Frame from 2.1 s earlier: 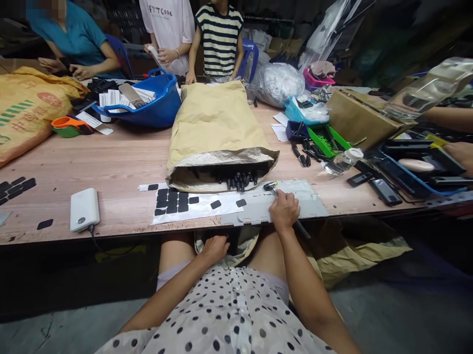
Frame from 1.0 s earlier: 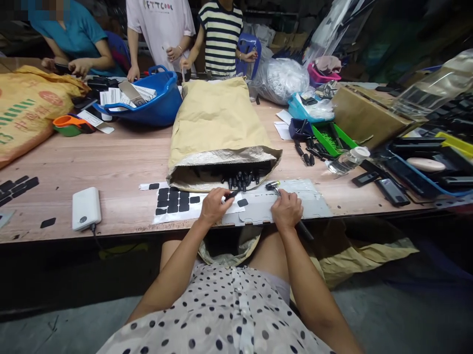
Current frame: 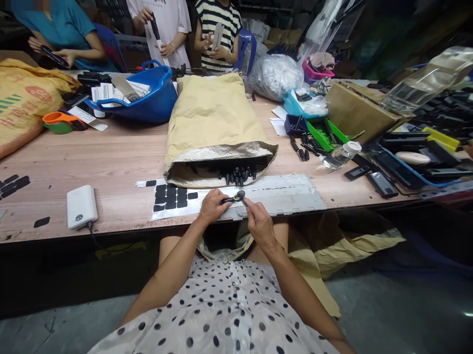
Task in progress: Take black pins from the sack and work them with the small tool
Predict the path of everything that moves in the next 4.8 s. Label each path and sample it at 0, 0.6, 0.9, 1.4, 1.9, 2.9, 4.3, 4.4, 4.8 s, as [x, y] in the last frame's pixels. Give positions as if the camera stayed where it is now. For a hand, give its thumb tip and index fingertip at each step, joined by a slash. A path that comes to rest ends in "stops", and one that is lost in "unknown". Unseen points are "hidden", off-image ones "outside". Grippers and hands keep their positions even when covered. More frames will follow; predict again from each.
small hammer with dark handle: [257, 219] [256, 220] [259, 218] [287, 204] stops
black plastic pin: [230, 200] [230, 200] [232, 201] [232, 201] [238, 239] hidden hidden hidden hidden
left hand: [229, 202]/[230, 199] [229, 204]/[232, 199] [228, 205]/[230, 198] [229, 205]/[230, 201] [235, 238]/[238, 236] [226, 176]/[226, 178] [227, 203]/[228, 198] stops
right hand: [249, 208]/[241, 198] [245, 210]/[236, 200] [249, 207]/[241, 199] [277, 192]/[274, 186] stops

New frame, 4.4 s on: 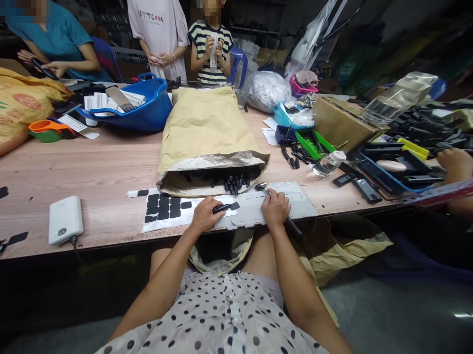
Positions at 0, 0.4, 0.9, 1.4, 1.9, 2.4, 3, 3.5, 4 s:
small hammer with dark handle: [278, 208] [279, 209] [279, 209] [280, 209] [278, 210] [252, 228] [258, 223] [285, 205] [287, 207]
left hand: [221, 211]/[223, 206] [222, 211]/[224, 207] [221, 211]/[224, 207] [222, 211]/[225, 208] [222, 211]/[223, 207] [223, 210]/[225, 208] [225, 212]/[225, 209] [230, 219]/[229, 218] [217, 273]/[223, 270]

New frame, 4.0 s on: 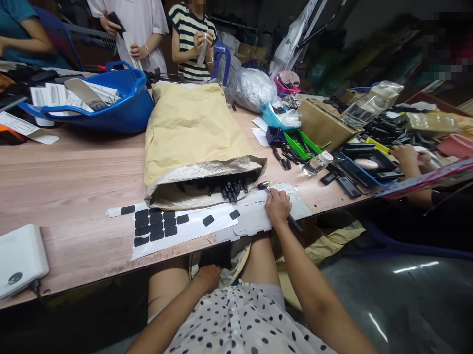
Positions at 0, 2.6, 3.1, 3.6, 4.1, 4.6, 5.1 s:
small hammer with dark handle: [280, 206] [277, 206] [275, 205] [276, 206] [276, 207] [276, 205] [258, 226]
left hand: [217, 282]/[221, 277] [272, 291]/[279, 285] unknown
right hand: [270, 195]/[268, 190] [266, 194]/[266, 191] [265, 194]/[265, 191] [266, 194]/[266, 191] [266, 194]/[266, 191] [266, 194]/[265, 191] [249, 214]/[240, 206]

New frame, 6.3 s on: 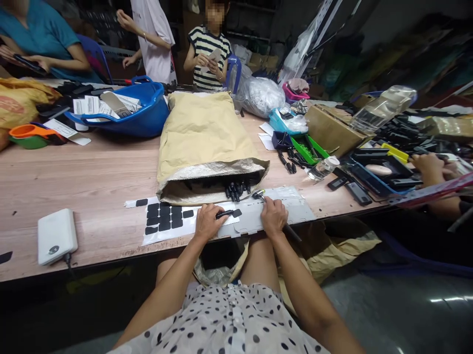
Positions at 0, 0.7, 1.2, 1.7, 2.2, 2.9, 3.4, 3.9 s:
small hammer with dark handle: [276, 215] [272, 214] [273, 215] [272, 214] [275, 217] [250, 232] [273, 215] [278, 203]
black plastic pin: hidden hidden hidden [215, 208] [221, 212] [224, 212] stops
left hand: [225, 215]/[224, 213] [218, 268]/[221, 261] [222, 192]/[221, 190] [212, 212]/[212, 211] [220, 215]/[222, 211] stops
right hand: [266, 204]/[263, 198] [262, 202]/[260, 196] [262, 202]/[260, 196] [262, 203]/[260, 197] [264, 203]/[261, 198] [239, 219]/[231, 208] [264, 204]/[260, 196] [270, 190]/[269, 186]

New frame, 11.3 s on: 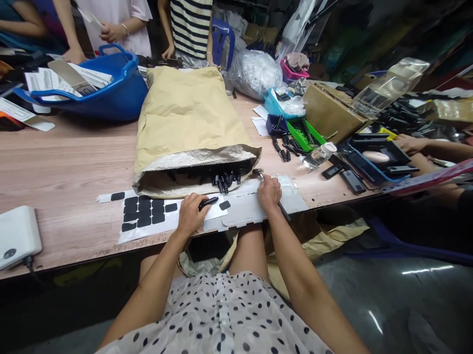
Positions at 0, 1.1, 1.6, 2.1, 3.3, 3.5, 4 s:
small hammer with dark handle: [272, 196] [236, 225] [270, 209] [269, 210] [238, 220] [236, 221] [260, 207]
black plastic pin: [208, 203] [208, 204] [212, 206] [227, 233] hidden hidden hidden
left hand: [208, 205]/[209, 201] [212, 207]/[212, 206] [213, 210]/[213, 209] [220, 234]/[222, 231] [208, 204]/[210, 200] stops
right hand: [263, 182]/[261, 176] [223, 213]/[216, 202] [260, 195]/[257, 188] [258, 195]/[255, 188] [227, 207]/[219, 196] [225, 207]/[217, 198] [246, 196]/[240, 188]

